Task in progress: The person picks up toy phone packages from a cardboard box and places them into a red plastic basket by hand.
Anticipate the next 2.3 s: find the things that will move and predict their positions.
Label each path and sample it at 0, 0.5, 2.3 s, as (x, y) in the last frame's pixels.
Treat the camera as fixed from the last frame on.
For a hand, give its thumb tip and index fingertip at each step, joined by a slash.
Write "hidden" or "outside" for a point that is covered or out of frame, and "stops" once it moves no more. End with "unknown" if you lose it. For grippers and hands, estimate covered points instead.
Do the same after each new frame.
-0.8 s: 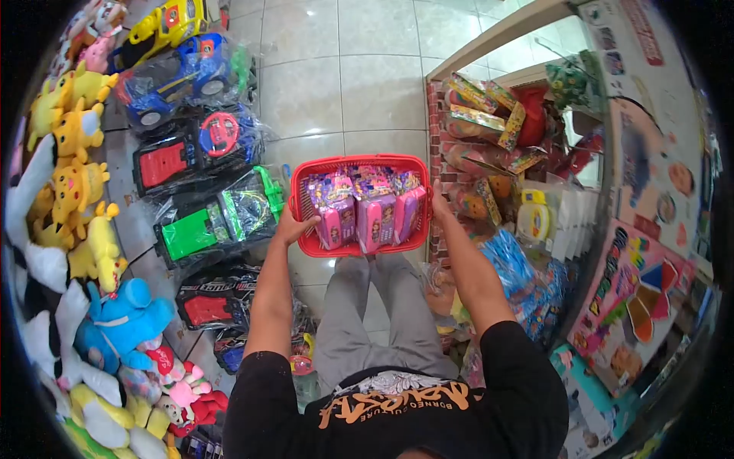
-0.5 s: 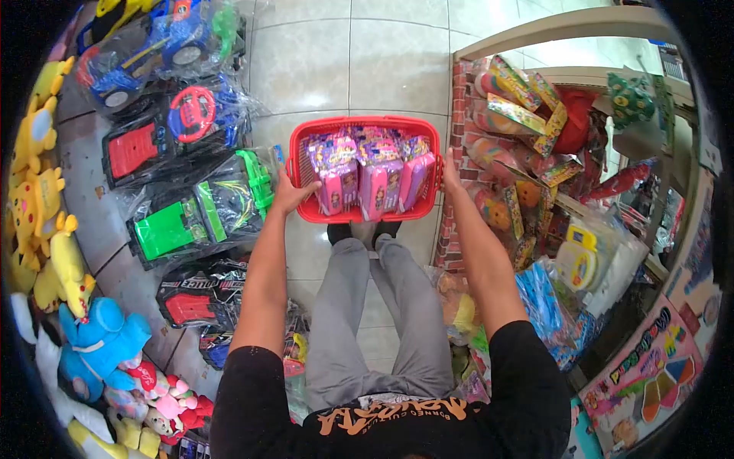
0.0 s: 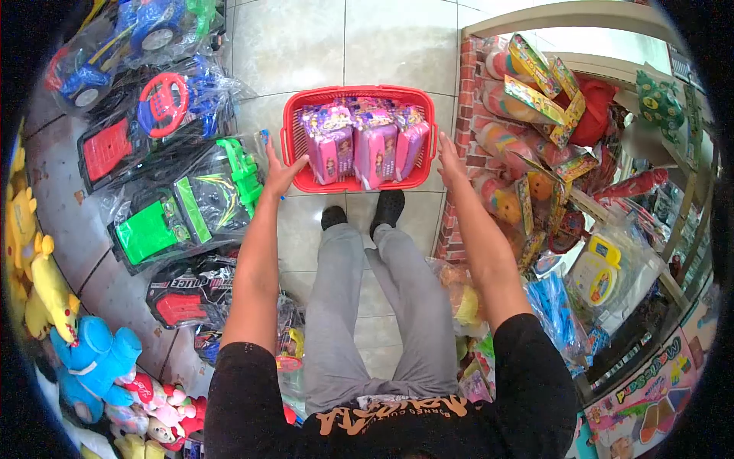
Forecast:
left hand: (307, 159)/(273, 138) (348, 286)/(336, 274) (368, 423)/(372, 414)
right hand: (444, 132)/(442, 140) (384, 266)/(390, 264) (318, 376)/(303, 376)

